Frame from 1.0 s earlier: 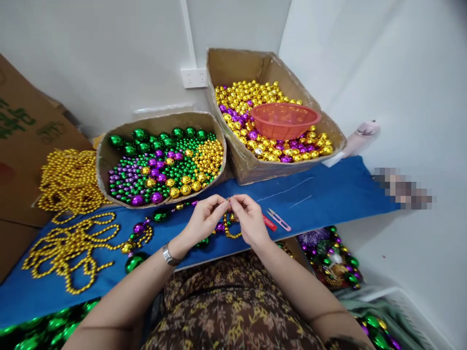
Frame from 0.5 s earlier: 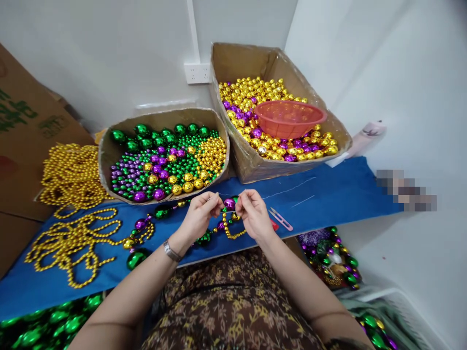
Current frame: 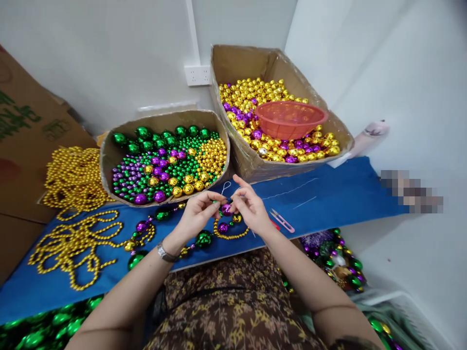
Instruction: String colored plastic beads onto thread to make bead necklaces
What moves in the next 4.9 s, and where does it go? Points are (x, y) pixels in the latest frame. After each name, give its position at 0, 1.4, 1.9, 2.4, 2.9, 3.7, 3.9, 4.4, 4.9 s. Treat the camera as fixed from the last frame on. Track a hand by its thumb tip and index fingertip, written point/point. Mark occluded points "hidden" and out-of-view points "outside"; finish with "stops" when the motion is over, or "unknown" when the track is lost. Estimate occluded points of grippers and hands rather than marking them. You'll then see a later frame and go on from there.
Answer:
left hand: (222, 203)/(223, 200) (227, 210)/(235, 201) (183, 198)/(176, 215) (188, 195)/(186, 207) (196, 192)/(216, 195) (218, 206)/(219, 215) (218, 209)/(219, 217) (213, 206)/(214, 207) (212, 209)/(215, 209)
right hand: (233, 197)/(233, 202) (229, 211)/(229, 216) (262, 187)/(261, 195) (258, 189)/(263, 198) (251, 200)/(249, 204) (223, 206)/(220, 211) (216, 203)/(214, 204) (220, 232)/(218, 229) (213, 203)/(207, 198)

